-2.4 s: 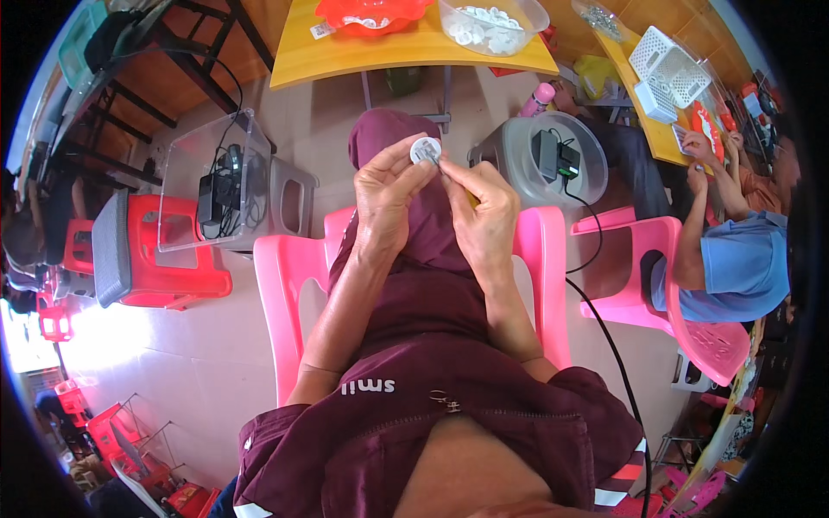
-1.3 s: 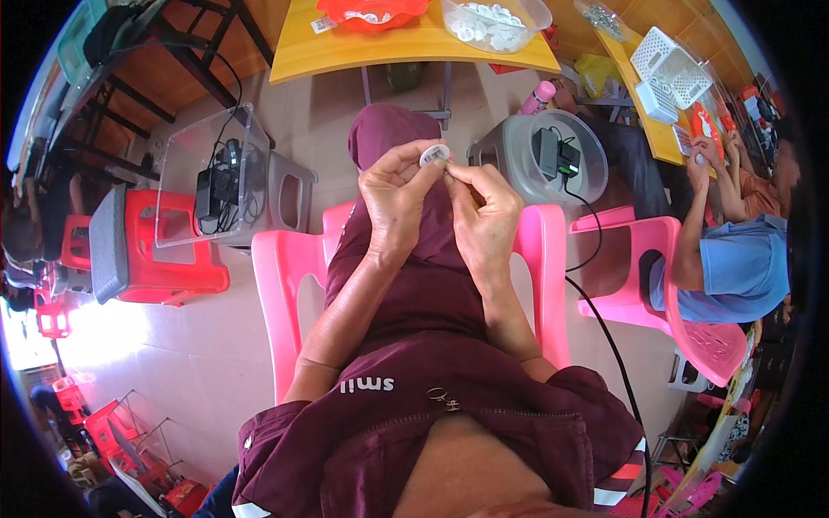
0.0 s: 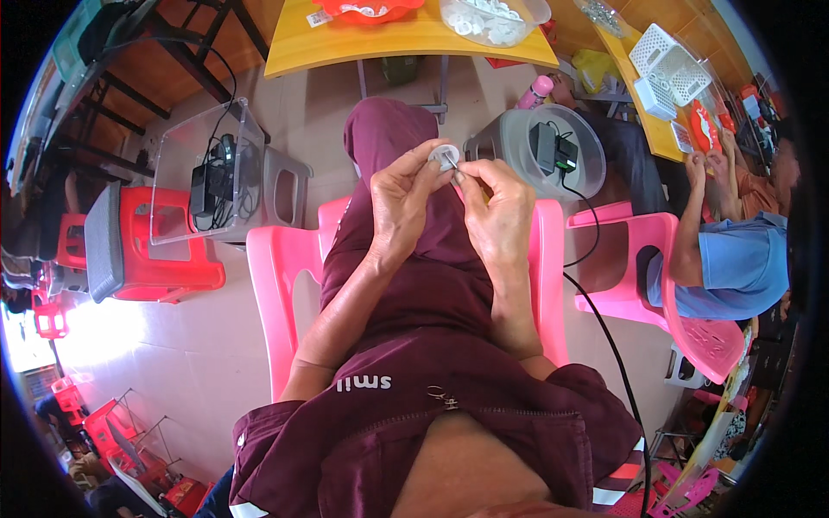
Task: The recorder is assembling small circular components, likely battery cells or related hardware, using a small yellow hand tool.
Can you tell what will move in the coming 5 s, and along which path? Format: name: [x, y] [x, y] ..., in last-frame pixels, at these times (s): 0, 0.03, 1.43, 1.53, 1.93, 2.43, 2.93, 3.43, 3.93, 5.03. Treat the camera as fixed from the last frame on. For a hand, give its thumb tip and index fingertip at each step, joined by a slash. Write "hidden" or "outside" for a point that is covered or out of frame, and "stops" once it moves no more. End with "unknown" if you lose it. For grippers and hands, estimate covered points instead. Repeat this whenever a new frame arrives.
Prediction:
small yellow and black screwdriver: [464, 177] [464, 178] [454, 139] [485, 112] [529, 11] outside [392, 6] [440, 11] [457, 81] [463, 124]
white round plastic component: [443, 158] [444, 158] [434, 131] [462, 97] hidden hidden hidden hidden hidden hidden
white round plastic component: hidden hidden hidden hidden hidden hidden [390, 16] [411, 17] [432, 87] [437, 93]
left hand: [438, 160]/[446, 139] [438, 160]/[444, 138] [407, 146]/[409, 138] [406, 167]/[413, 164] [387, 281]/[418, 286] [368, 252]/[406, 276] [339, 192]/[359, 209] [372, 68]/[384, 64] [414, 77]/[433, 76] [424, 87]/[441, 83]
right hand: [463, 174]/[465, 168] [463, 173]/[466, 168] [433, 142]/[437, 114] [453, 110]/[464, 85] [506, 7]/outside [397, 4]/outside [393, 20]/[392, 12] [410, 17]/[408, 10] [434, 85]/[431, 76] [453, 112]/[449, 91]

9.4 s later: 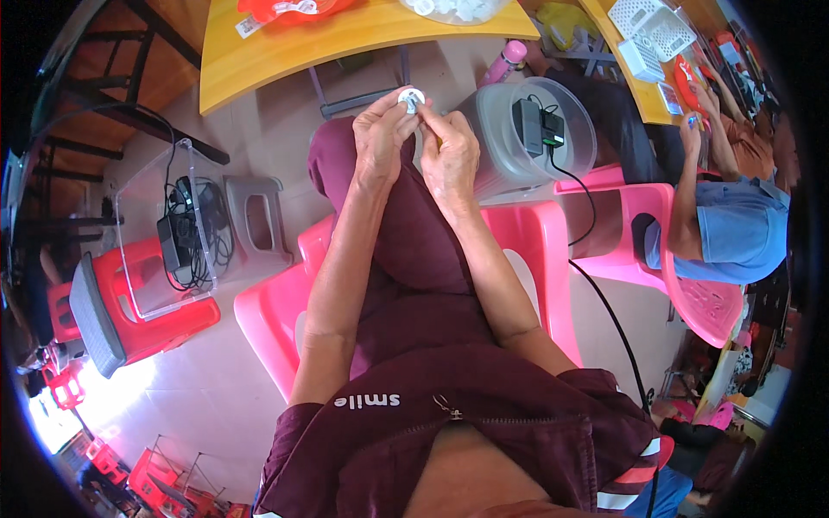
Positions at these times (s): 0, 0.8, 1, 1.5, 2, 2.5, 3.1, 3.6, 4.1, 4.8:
white round plastic component: [411, 100] [410, 100] [407, 99] [406, 100] [407, 101] [410, 100] [410, 102] [409, 104] [410, 106] [431, 90]
right hand: [426, 123]/[420, 107] [421, 124]/[418, 106] [418, 124]/[412, 106] [420, 129]/[414, 106] [417, 129]/[414, 107] [417, 122]/[413, 107] [427, 122]/[421, 114] [426, 124]/[419, 114] [431, 127]/[429, 112] [432, 96]/[439, 74]

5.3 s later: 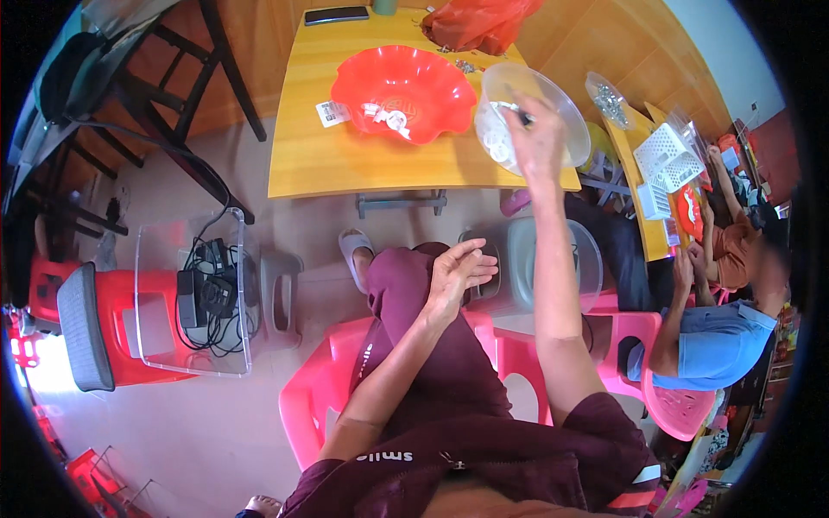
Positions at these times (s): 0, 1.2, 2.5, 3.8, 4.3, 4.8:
small yellow and black screwdriver: [522, 115] [500, 209] [505, 314] [496, 296] [498, 304] [500, 313]
white round plastic component: hidden [473, 223] [485, 271] stops
left hand: [475, 250]/[481, 240] [438, 235]/[464, 231] [473, 270]/[485, 255] stops
right hand: [500, 109]/[512, 93] [478, 217]/[476, 209] [493, 296]/[496, 277] [489, 294]/[487, 274] stops

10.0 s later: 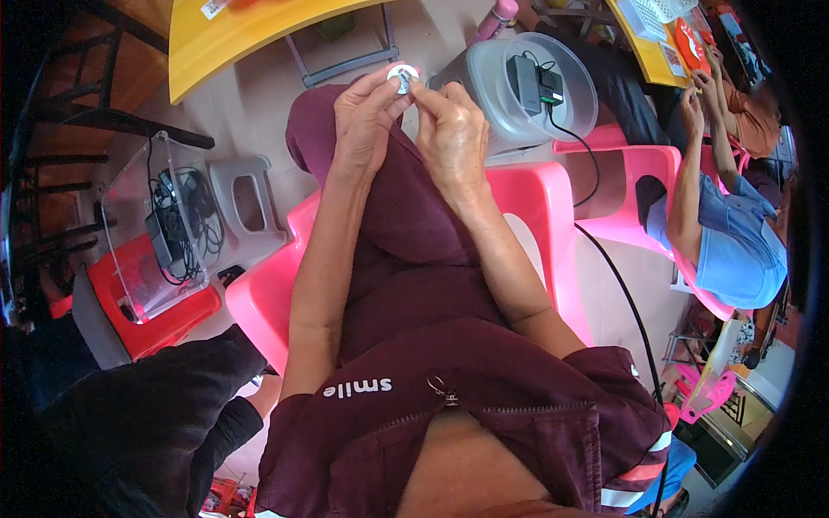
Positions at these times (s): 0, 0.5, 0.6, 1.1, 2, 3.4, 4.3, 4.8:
small yellow and black screwdriver: hidden hidden hidden hidden [436, 129] hidden [464, 98] [472, 112]
white round plastic component: [403, 79] [406, 81] [405, 82] [407, 79] [306, 38] hidden [364, 98] hidden
white round plastic component: hidden hidden hidden hidden outside hidden [421, 85] [426, 116]
left hand: [393, 80]/[403, 65] [394, 82]/[404, 66] [391, 80]/[404, 66] [387, 75]/[404, 65] [283, 33]/[306, 22] outside [420, 105]/[395, 40] [408, 123]/[411, 91]
right hand: [423, 101]/[415, 87] [425, 101]/[416, 89] [430, 99]/[423, 89] [428, 99]/[420, 89] [411, 108]/[414, 85] [379, 142]/[375, 123] [431, 94]/[423, 75] [431, 106]/[426, 92]

